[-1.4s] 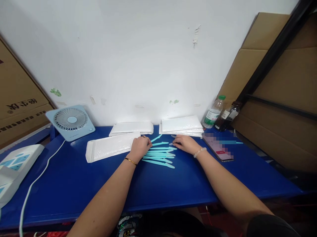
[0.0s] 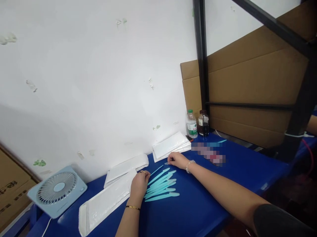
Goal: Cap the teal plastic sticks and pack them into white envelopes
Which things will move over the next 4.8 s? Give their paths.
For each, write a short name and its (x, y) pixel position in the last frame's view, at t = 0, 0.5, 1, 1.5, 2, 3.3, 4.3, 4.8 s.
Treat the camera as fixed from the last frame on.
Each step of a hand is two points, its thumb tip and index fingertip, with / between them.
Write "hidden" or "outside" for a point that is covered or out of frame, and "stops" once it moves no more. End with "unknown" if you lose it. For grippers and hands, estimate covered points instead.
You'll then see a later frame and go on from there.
white padded envelope: (106, 203) (106, 203) (106, 203) (106, 203) (106, 203) (106, 203) (114, 184) (140, 190)
bunch of teal plastic sticks: (161, 186) (161, 186) (161, 186) (161, 185) (170, 198) outside (176, 182) (177, 176)
left hand: (148, 175)/(150, 177) (148, 175)/(150, 177) (149, 175)/(151, 177) (156, 178)/(154, 175) (165, 202)/(166, 199) outside/(184, 235) (110, 170)/(120, 167) (127, 190)/(96, 193)
right hand: (170, 163)/(169, 164) (169, 164)/(168, 165) (168, 164)/(168, 165) (164, 172)/(163, 168) (173, 202)/(171, 196) outside (168, 195)/(166, 178) (165, 176)/(172, 178)

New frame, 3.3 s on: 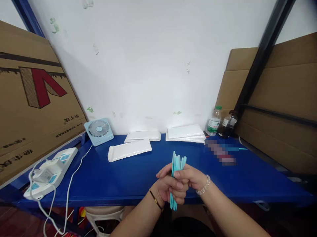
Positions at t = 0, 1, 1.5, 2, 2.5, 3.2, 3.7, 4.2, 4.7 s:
white padded envelope: (130, 150) (137, 136) (155, 145) (158, 156) (162, 155) (162, 143) (172, 145) (160, 143) (182, 129)
bunch of teal plastic sticks: (176, 179) (183, 151) (185, 148) (200, 146) (189, 145) hidden hidden hidden hidden
left hand: (182, 188)/(176, 183) (135, 128)/(141, 129) (145, 143)/(124, 137) (165, 159)/(167, 149) (173, 159)/(173, 149) (171, 146)/(162, 129) (167, 147)/(169, 144) (165, 144)/(170, 142) (148, 142)/(151, 143)
right hand: (176, 176)/(165, 176) (172, 158)/(174, 148) (174, 146)/(179, 150) (199, 135)/(200, 141) (187, 138)/(183, 141) (166, 127)/(163, 118) (177, 111)/(174, 100) (179, 131)/(179, 131) (185, 124)/(186, 121)

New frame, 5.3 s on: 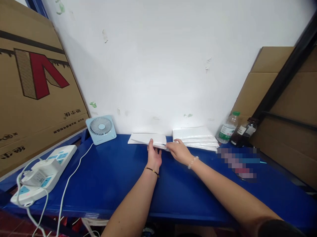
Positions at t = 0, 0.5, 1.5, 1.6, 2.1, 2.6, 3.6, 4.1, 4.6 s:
white padded envelope: (150, 140) (157, 146) (137, 127) (144, 132) (126, 160) stops
bunch of teal plastic sticks: hidden (189, 167) (175, 166) (176, 166) (193, 164) stops
left hand: (152, 140)/(153, 140) (157, 138)/(150, 133) (148, 123)/(145, 112) (158, 133)/(149, 117) (158, 158)/(156, 157) (169, 152)/(168, 152) (180, 158)/(178, 158) (176, 151)/(175, 153) (176, 157)/(173, 158)
right hand: (170, 149)/(163, 148) (183, 172)/(180, 148) (177, 165)/(173, 158) (177, 167)/(173, 157) (187, 156)/(182, 153) (186, 152)/(183, 149) (186, 157)/(188, 158) (189, 154)/(190, 156) (187, 153)/(186, 154)

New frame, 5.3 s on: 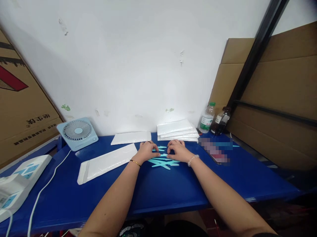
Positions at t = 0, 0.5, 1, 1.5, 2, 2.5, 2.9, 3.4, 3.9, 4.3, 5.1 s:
teal plastic stick: hidden hidden hidden (158, 166) (158, 166) (158, 166) (158, 166) (158, 166) (162, 155) (153, 145) (156, 148)
left hand: (160, 155)/(158, 152) (155, 148)/(155, 149) (162, 159)/(160, 159) (159, 151)/(157, 148) (163, 158)/(159, 159) (160, 159)/(159, 154) (161, 156)/(159, 156) (156, 153)/(154, 149) (160, 156)/(158, 156) (149, 147)/(149, 149) (151, 149)/(151, 152)
right hand: (167, 156)/(170, 155) (173, 147)/(175, 148) (168, 160)/(170, 158) (173, 148)/(175, 148) (176, 162)/(178, 161) (173, 161)/(175, 158) (172, 157)/(175, 156) (175, 147)/(176, 147) (168, 158)/(170, 160) (176, 141)/(175, 143) (166, 147)/(166, 149)

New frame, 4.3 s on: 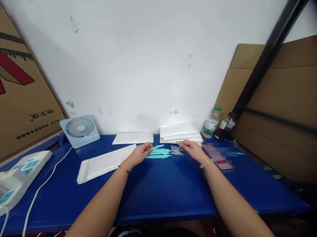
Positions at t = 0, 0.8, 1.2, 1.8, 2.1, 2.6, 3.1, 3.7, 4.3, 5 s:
teal plastic stick: (157, 147) (160, 150) (160, 172) stops
teal plastic stick: hidden hidden hidden (160, 154) (161, 149) (158, 147) (159, 147) (162, 148) (164, 161) (163, 166)
left hand: (152, 149)/(152, 151) (155, 151)/(154, 154) (161, 165)/(160, 165) (154, 155)/(153, 156) (155, 152)/(154, 153) (153, 150)/(153, 152) (153, 150)/(152, 152) (155, 149)/(154, 154) (158, 158)/(157, 161) (155, 153)/(154, 157)
right hand: (180, 144)/(179, 146) (170, 150)/(169, 151) (176, 155)/(176, 156) (176, 153)/(176, 155) (177, 145)/(179, 146) (173, 153)/(173, 151) (169, 162)/(167, 163) (177, 145)/(176, 145) (174, 154)/(173, 155) (176, 152)/(174, 149)

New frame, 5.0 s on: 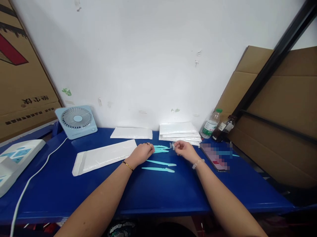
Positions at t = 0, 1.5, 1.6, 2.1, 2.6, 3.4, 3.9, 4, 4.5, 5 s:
left hand: (154, 150)/(153, 154) (151, 151)/(151, 152) (151, 149)/(150, 153) (151, 147)/(149, 150) (152, 147)/(150, 150) (156, 151)/(157, 155) (154, 151)/(158, 148) stops
right hand: (175, 150)/(173, 147) (175, 150)/(174, 149) (174, 148)/(174, 150) (174, 147)/(171, 144) (173, 145)/(171, 147) (173, 148)/(174, 153) (176, 149)/(173, 148) (176, 150)/(175, 150) (175, 146)/(174, 140) (169, 144)/(170, 144)

